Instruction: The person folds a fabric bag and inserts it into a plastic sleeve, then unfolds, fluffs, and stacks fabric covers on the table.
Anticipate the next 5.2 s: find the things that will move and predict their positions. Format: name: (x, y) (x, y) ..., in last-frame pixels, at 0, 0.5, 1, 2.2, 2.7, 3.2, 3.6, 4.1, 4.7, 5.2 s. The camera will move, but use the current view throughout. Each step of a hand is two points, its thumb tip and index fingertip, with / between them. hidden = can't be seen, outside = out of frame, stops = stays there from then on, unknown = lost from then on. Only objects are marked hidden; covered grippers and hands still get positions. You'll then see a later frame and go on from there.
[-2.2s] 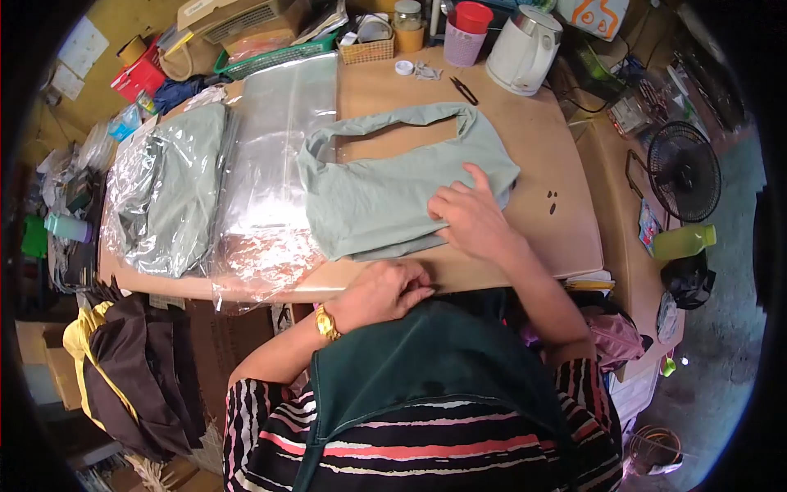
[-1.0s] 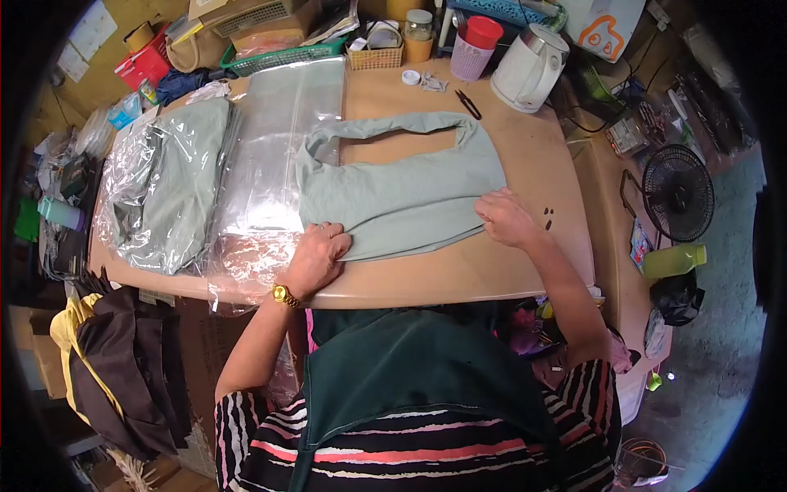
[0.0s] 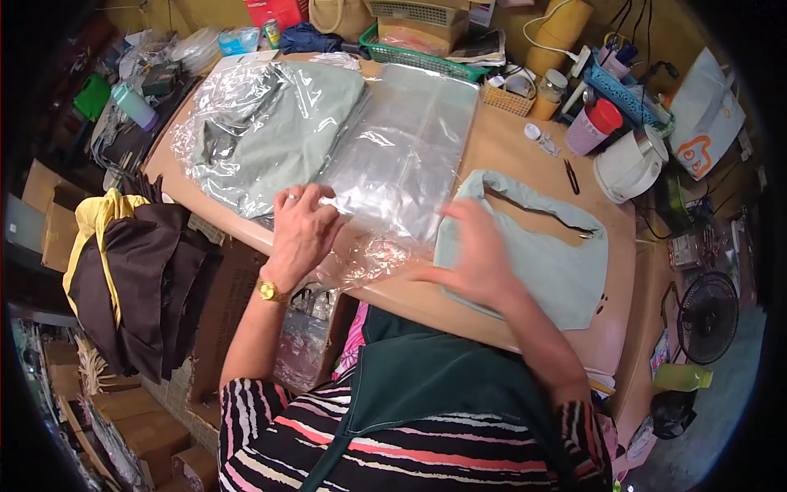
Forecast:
clear plastic sleeve: hidden hidden hidden hidden hidden (395, 162) (383, 173) (159, 312) (348, 286) (466, 274)
left hand: (340, 228)/(339, 220) (371, 198)/(369, 177) (356, 173)/(346, 150) (325, 177)/(328, 180) (344, 179)/(338, 167) (317, 179)/(319, 187) (347, 237)/(344, 243) (81, 278)/(79, 267) (475, 295)/(470, 291) (476, 217)/(452, 185)
right hand: (424, 262)/(443, 214) (353, 292)/(334, 274) (350, 213)/(354, 178) (349, 202)/(350, 170) (358, 218)/(354, 171) (352, 203)/(357, 167) (339, 221)/(346, 168) (328, 237)/(335, 191) (560, 284)/(570, 275) (547, 274)/(538, 275)

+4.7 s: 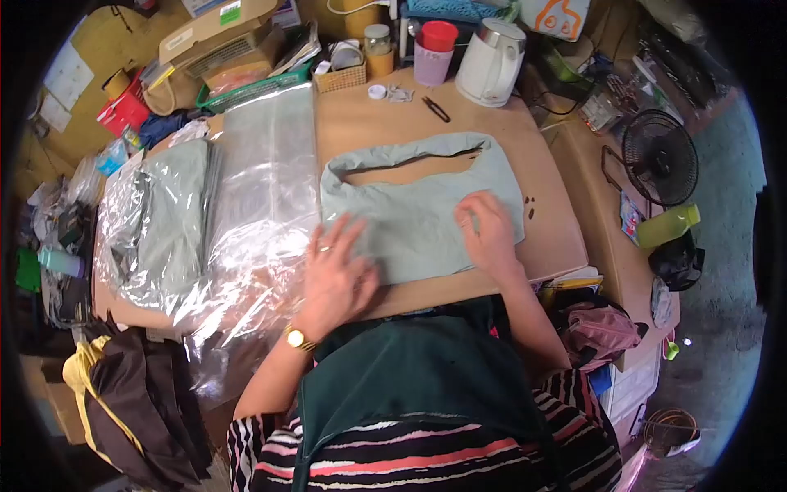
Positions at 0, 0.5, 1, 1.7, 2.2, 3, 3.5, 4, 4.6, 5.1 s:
clear plastic sleeve: (252, 326) (338, 263) (366, 269) (370, 261) (373, 260) (373, 267) (363, 277) (318, 284) (317, 294) (320, 292)
left hand: (369, 275)/(362, 273) (319, 209)/(291, 192) (365, 244)/(334, 228) (355, 209)/(372, 219) (345, 222)/(347, 225) (335, 218)/(343, 222) (348, 230)/(350, 230) (233, 187)/(250, 213) (240, 207)/(255, 219) (169, 230)/(197, 246)
right hand: (455, 216)/(463, 202) (418, 219)/(411, 224) (372, 231)/(381, 209) (325, 254)/(344, 254) (379, 205)/(388, 211) (384, 209)/(391, 216) (374, 223)/(381, 225) (438, 329)/(430, 304) (458, 322)/(446, 311) (494, 305)/(459, 298)

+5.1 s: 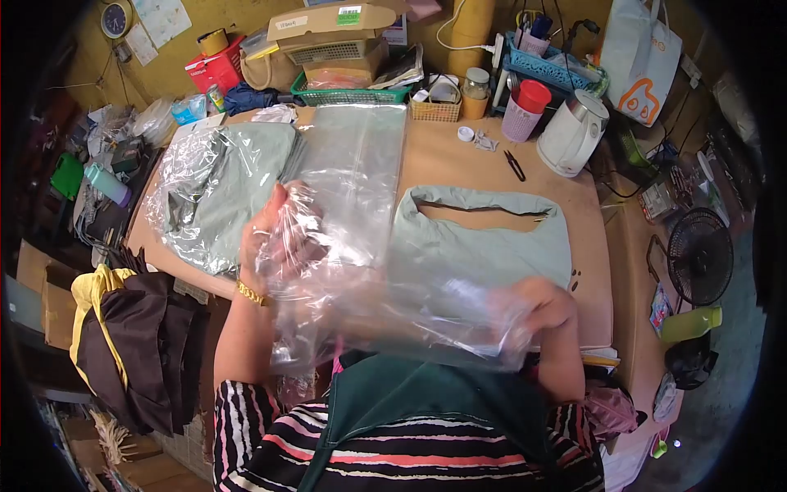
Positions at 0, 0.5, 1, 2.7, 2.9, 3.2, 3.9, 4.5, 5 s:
pale green fabric shoulder bag: (482, 252) (482, 252) (482, 252) (482, 252) (482, 252) (482, 252) (482, 252) (490, 255) (509, 261)
clear plastic sleeve: (393, 307) (430, 302) (428, 300) (450, 280) (434, 271) (421, 260) (395, 170) (501, 211) (524, 222)
left hand: (267, 206)/(290, 230) (292, 253)/(330, 257) (305, 258)/(317, 270) (321, 252)/(339, 250) (327, 224)/(341, 237) (319, 226)/(333, 225) (282, 200)/(303, 202) (486, 287)/(466, 259) (495, 309)/(488, 271)
right hand: (529, 358)/(500, 345) (568, 335)/(552, 328) (622, 274)/(601, 285) (570, 267)/(548, 293) (539, 261)/(532, 280) (527, 279)/(523, 295) (529, 220)/(531, 189) (543, 329)/(541, 298) (538, 280)/(539, 265)

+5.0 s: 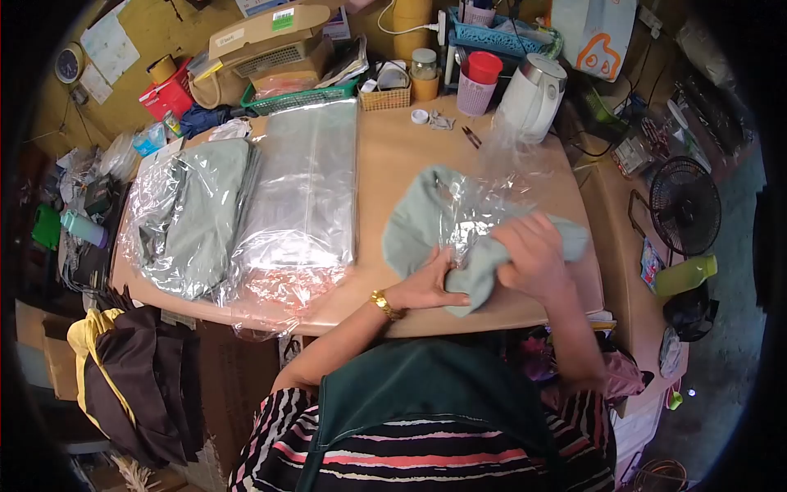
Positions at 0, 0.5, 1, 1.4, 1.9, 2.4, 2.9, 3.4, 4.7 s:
pale green fabric shoulder bag: (473, 240) (429, 252) (413, 232) (403, 180) (414, 240) (425, 253) (478, 224) (511, 219) (405, 206)
clear plastic sleeve: (486, 197) (298, 184) (355, 161) (421, 183) (434, 239) (438, 245) (483, 238) (510, 245) (438, 225)
left hand: (468, 292)/(457, 253) (230, 214)/(221, 195) (317, 225)/(352, 155) (453, 335)/(500, 278) (475, 335)/(520, 288) (493, 171)/(469, 149) (590, 357)/(614, 347) (478, 331)/(492, 316) (333, 192)/(331, 167)
right hand: (508, 256)/(505, 240) (403, 264)/(386, 246) (425, 199)/(428, 180) (376, 227)/(367, 202) (408, 229)/(413, 216) (374, 256)/(362, 216) (463, 207)/(484, 173) (434, 207)/(446, 170) (463, 217)/(436, 197)

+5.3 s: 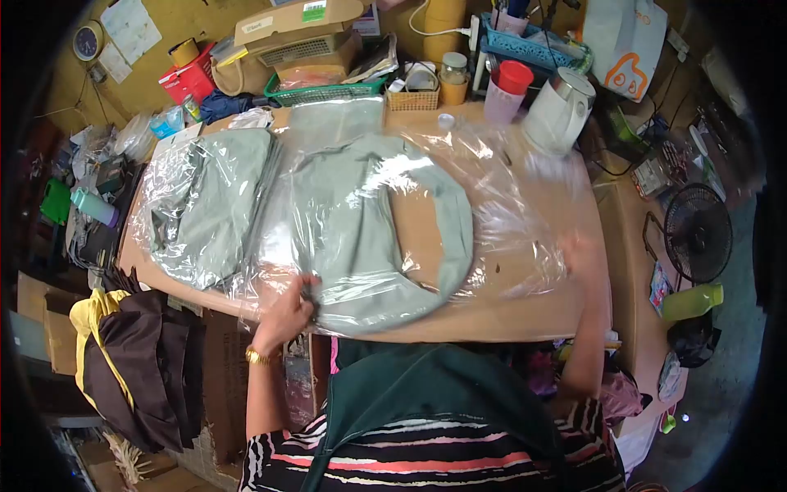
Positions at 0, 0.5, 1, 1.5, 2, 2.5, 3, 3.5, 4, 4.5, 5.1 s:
pale green fabric shoulder bag: (363, 234) (368, 240) (372, 250) (365, 257) (363, 249) (371, 248) (381, 253) (394, 256) (404, 274) (393, 244) (387, 251)
clear plastic sleeve: (418, 228) (411, 233) (406, 251) (405, 235) (399, 180) (395, 187) (408, 193) (422, 196) (434, 268) (418, 251) (413, 253)
left hand: (307, 307)/(314, 286) (353, 196)/(342, 172) (485, 233)/(508, 177) (291, 207)/(279, 165) (242, 48)/(243, 61) (257, 53)/(250, 54) (234, 51)/(217, 50) (234, 48)/(231, 57) (565, 178)/(536, 101) (476, 217)/(504, 143) (484, 213)/(479, 209)
right hand: (567, 246)/(566, 249) (515, 263)/(539, 235) (483, 230)/(488, 225) (565, 233)/(573, 220) (588, 154)/(592, 162) (622, 119)/(614, 124) (617, 126)/(621, 134) (612, 155)/(613, 155) (526, 157)/(523, 149) (510, 161)/(508, 148) (505, 160)/(491, 153)

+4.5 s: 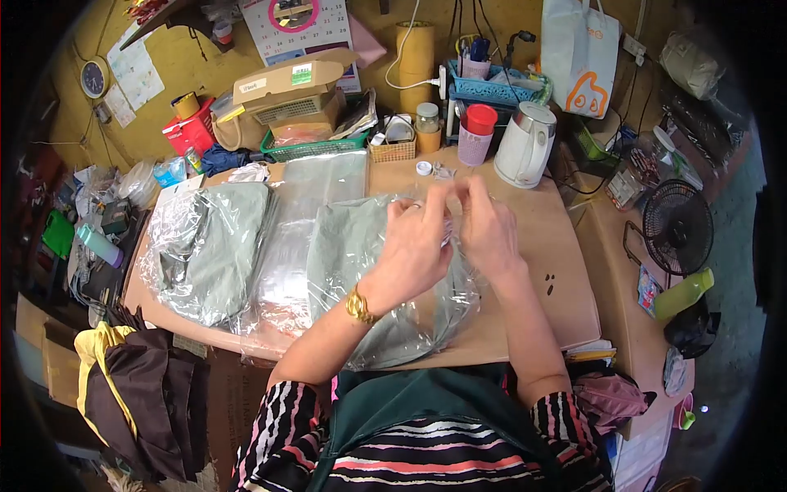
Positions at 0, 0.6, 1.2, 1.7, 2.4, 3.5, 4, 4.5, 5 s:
pale green fabric shoulder bag: (375, 273) (372, 280) (364, 279) (364, 276) (367, 278) (403, 280) (488, 267) (451, 280) (464, 282)
clear plastic sleeve: (396, 277) (393, 281) (385, 280) (384, 277) (384, 278) (425, 262) (444, 262) (420, 280) (440, 281)
left hand: (442, 245)/(456, 180) (448, 241)/(443, 237) (430, 253)/(419, 231) (435, 260)/(435, 252) (440, 273)/(439, 263) (469, 133)/(473, 137) (280, 213)/(289, 212) (335, 257)/(335, 262) (365, 262)/(360, 216)
right hand: (464, 194)/(462, 184) (462, 195)/(452, 191) (422, 256)/(424, 249) (458, 263)/(462, 256) (454, 264)/(451, 253) (492, 246)/(478, 237) (546, 255)/(557, 235) (440, 230)/(451, 211) (454, 237)/(462, 211)

